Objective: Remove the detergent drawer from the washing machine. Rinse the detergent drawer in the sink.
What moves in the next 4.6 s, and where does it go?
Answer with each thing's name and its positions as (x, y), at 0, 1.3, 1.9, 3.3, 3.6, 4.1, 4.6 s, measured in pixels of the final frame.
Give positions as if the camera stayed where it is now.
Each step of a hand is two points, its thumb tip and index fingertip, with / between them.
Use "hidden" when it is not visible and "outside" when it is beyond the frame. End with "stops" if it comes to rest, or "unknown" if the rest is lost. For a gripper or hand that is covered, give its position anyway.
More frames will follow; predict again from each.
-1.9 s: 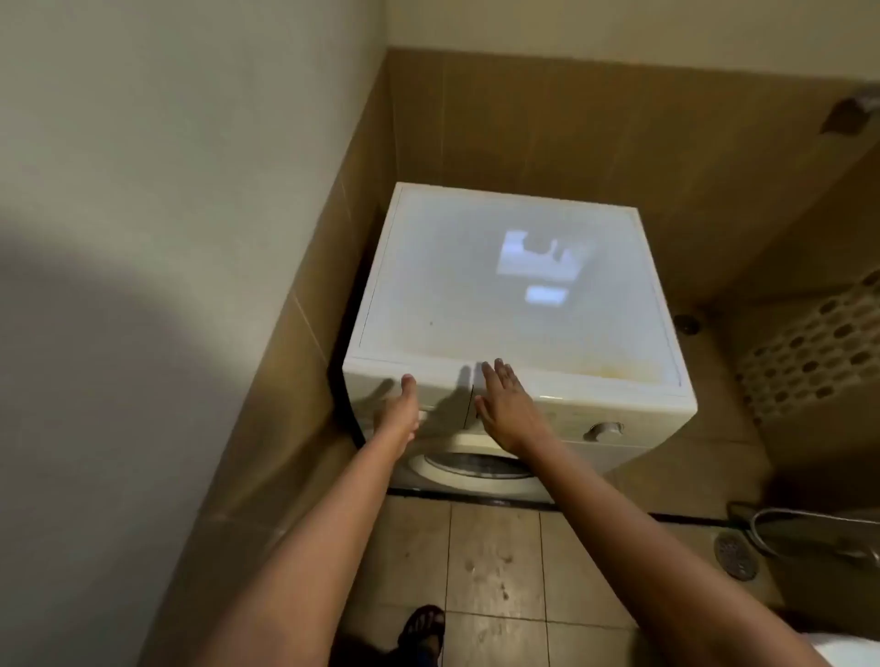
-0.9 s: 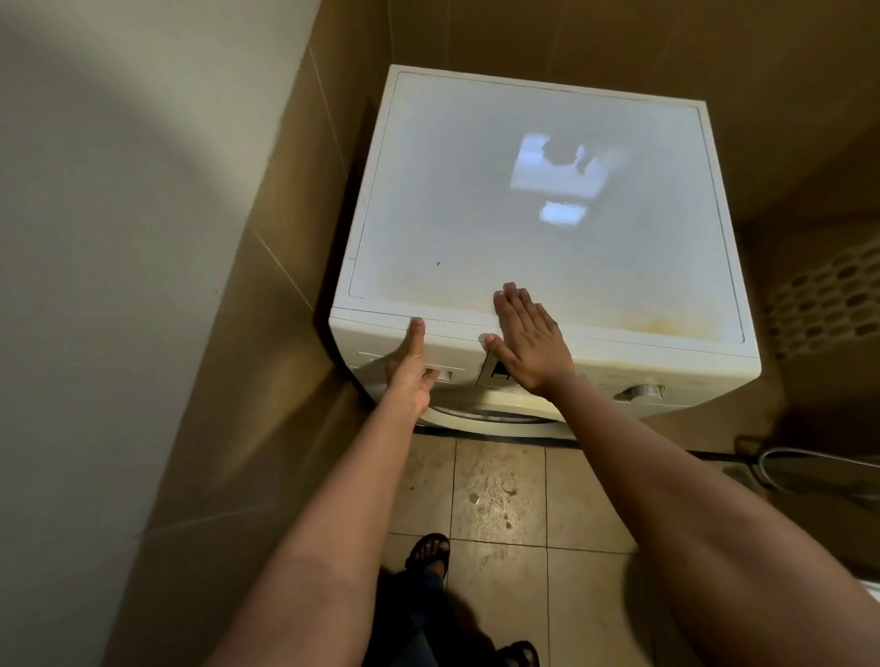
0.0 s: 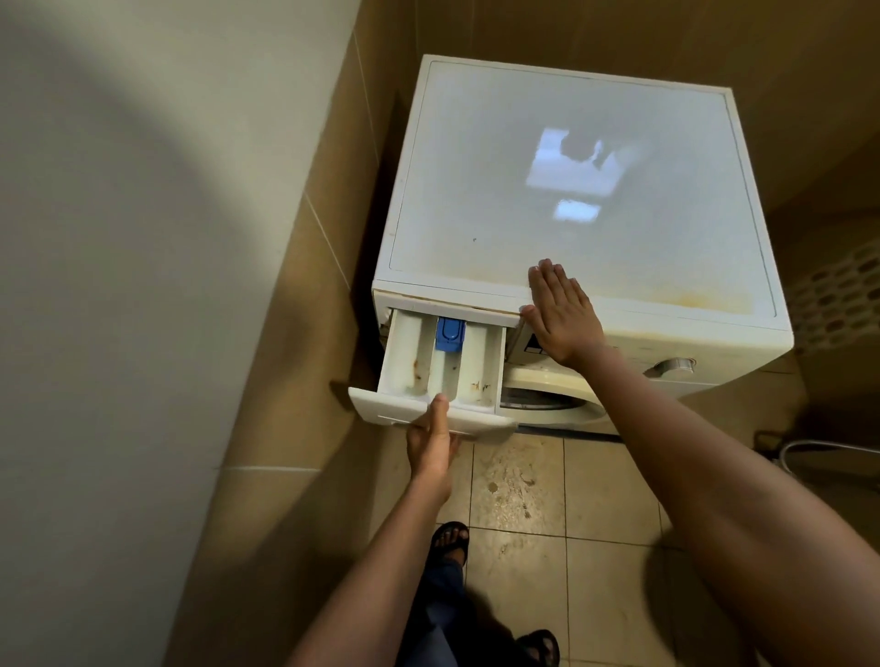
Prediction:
white detergent drawer with blue insert: (440, 369) (434, 369) (433, 379) outside outside outside hidden
left hand: (446, 397)/(437, 403) (449, 405)/(438, 405) (442, 426)/(433, 423) outside outside outside unknown
right hand: (528, 303)/(539, 269) (449, 327)/(456, 340) (448, 342)/(453, 364) outside outside unknown

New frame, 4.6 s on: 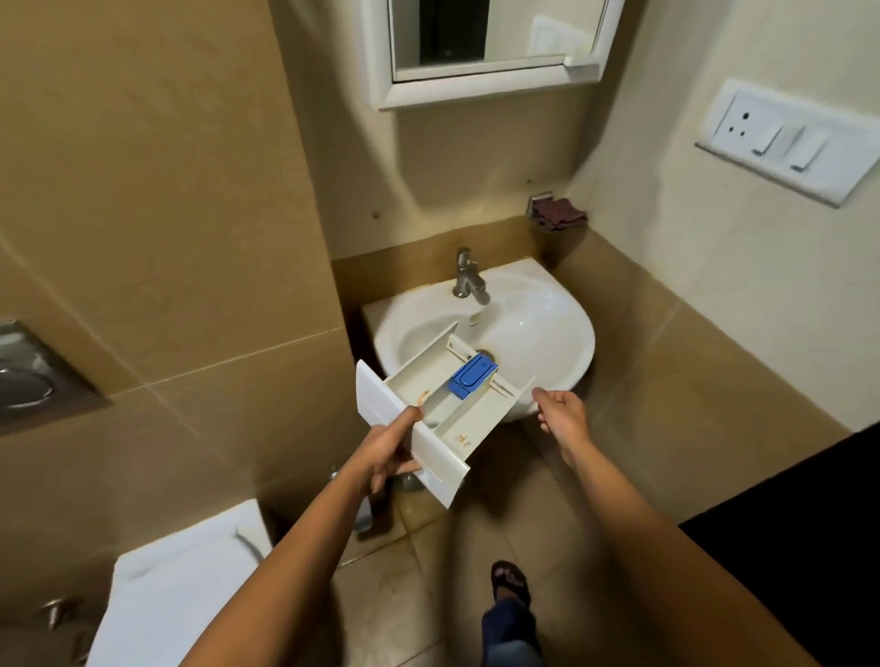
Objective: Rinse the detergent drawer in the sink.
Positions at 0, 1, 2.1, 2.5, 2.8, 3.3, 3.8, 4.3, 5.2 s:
white detergent drawer with blue insert: (443, 406) (499, 334) (501, 339) stops
left hand: (423, 413)/(415, 422) (472, 317)/(468, 350) (472, 324)/(464, 352) (473, 314)/(445, 355) (468, 317)/(453, 356) stops
right hand: (534, 390)/(539, 400) (511, 269)/(515, 267) (479, 258)/(472, 255) (502, 277)/(497, 284) (477, 299)/(473, 296) (477, 318)/(473, 323) (470, 317)/(469, 315) (491, 339)/(489, 338) (470, 317)/(469, 319)

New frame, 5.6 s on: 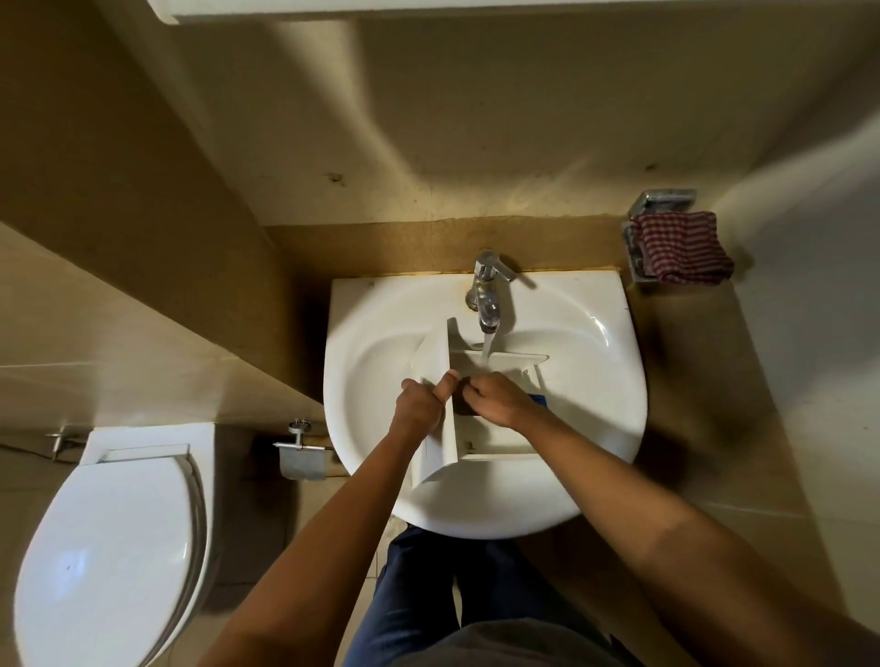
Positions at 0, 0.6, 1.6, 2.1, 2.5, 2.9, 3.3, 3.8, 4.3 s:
left hand: (452, 371)/(419, 392) (452, 369)/(421, 391) (445, 369)/(429, 391) stops
right hand: (466, 387)/(470, 406) (477, 360)/(473, 366) (470, 394)/(468, 409) (483, 333)/(474, 328) (465, 394)/(462, 401) (500, 450)/(504, 462) (488, 345)/(474, 349) (463, 371)/(452, 373) (509, 425)/(507, 415)

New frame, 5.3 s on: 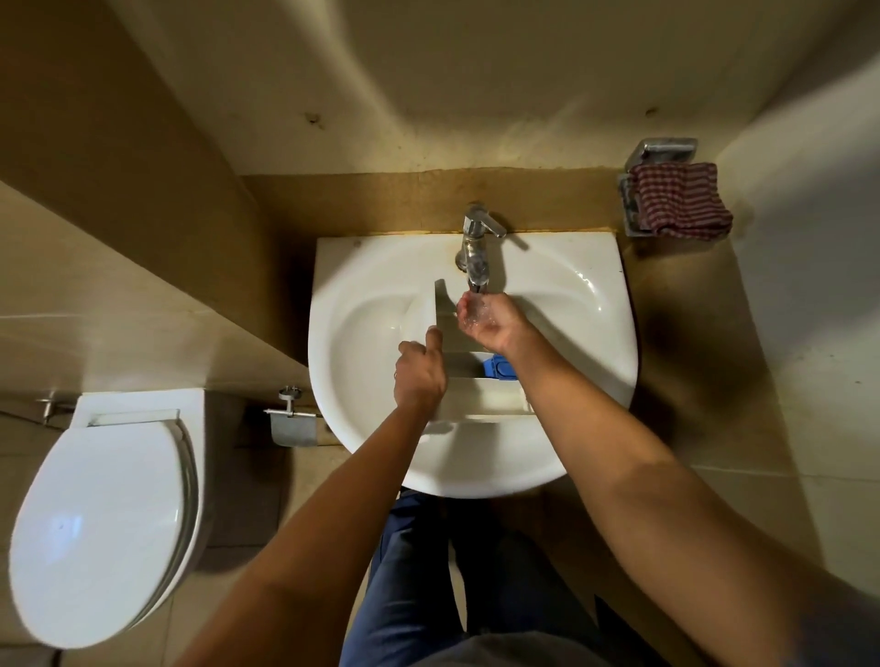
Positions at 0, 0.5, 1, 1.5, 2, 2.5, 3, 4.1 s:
left hand: (431, 328)/(424, 353) (432, 328)/(429, 351) (431, 328)/(425, 352) (431, 328)/(427, 351) (430, 328)/(424, 350) (431, 327)/(425, 350) (430, 328)/(423, 350) (455, 345)/(421, 357)
right hand: (468, 300)/(464, 296) (457, 374)/(462, 395) (470, 300)/(461, 295) (461, 343)/(454, 347) (468, 295)/(461, 288) (505, 356)/(494, 361) (487, 379)/(504, 353) (523, 367)/(513, 363)

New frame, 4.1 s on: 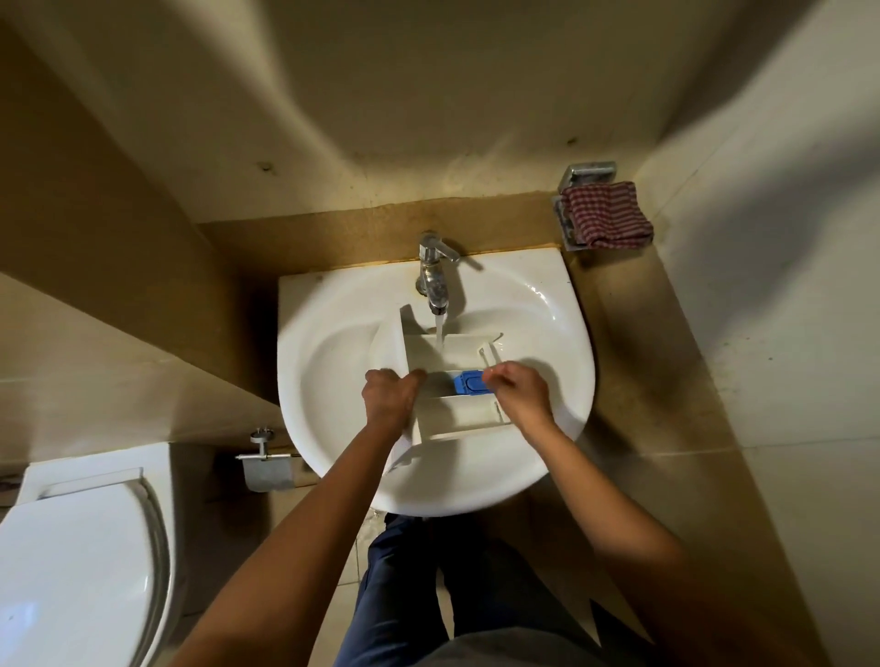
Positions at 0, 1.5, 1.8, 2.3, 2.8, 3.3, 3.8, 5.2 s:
white detergent drawer with blue insert: (447, 386) (394, 393) (394, 392) (393, 392) (395, 393) (449, 391) (447, 399) (429, 385)
left hand: (423, 366)/(391, 381) (377, 385)/(335, 378) (387, 384)/(349, 382) (392, 381)/(347, 383) (386, 384)/(351, 385) (391, 381)/(406, 387) (397, 366)/(406, 384) (391, 333)/(385, 362)
right hand: (490, 379)/(480, 377) (425, 323)/(420, 318) (431, 361)/(424, 365) (433, 316)/(427, 308) (418, 336)/(407, 334) (458, 326)/(448, 326) (502, 345)/(485, 343) (496, 390)/(486, 394)

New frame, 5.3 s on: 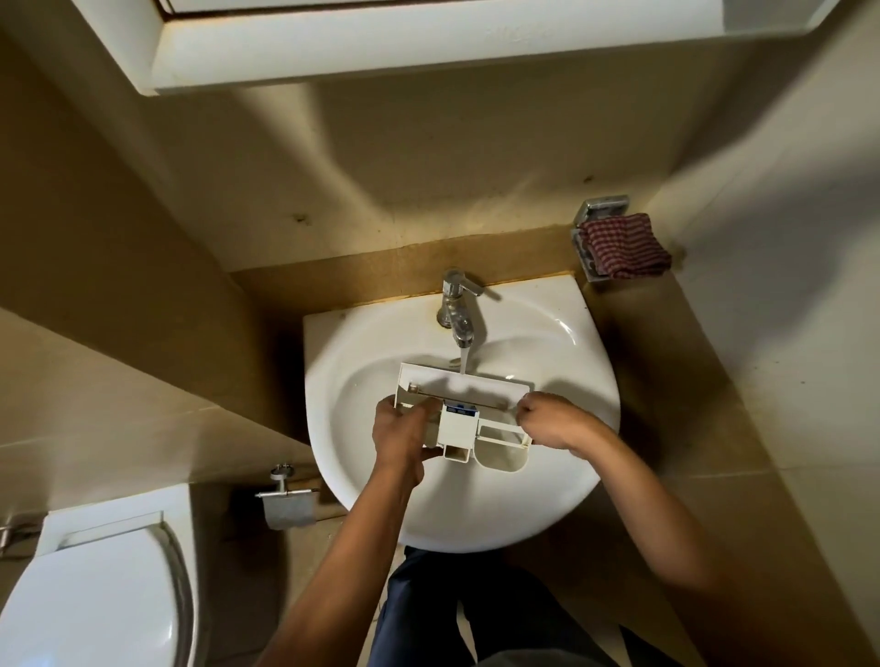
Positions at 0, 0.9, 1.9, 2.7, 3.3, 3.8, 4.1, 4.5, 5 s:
white detergent drawer with blue insert: (463, 419) (465, 422) (471, 418) (471, 418) (460, 420) (465, 425) (449, 421) (422, 424) (420, 422)
left hand: (439, 402)/(417, 401) (439, 404)/(428, 399) (431, 396)/(427, 403) (428, 395)/(423, 404) (425, 431)/(416, 440) (447, 433)/(416, 456) (463, 485)/(401, 428) (411, 463)/(360, 453) (400, 458)/(366, 457)
right hand: (526, 417)/(518, 428) (445, 364)/(431, 357) (475, 394)/(430, 375) (549, 401)/(519, 397) (475, 377)/(471, 392) (477, 379)/(473, 377) unknown

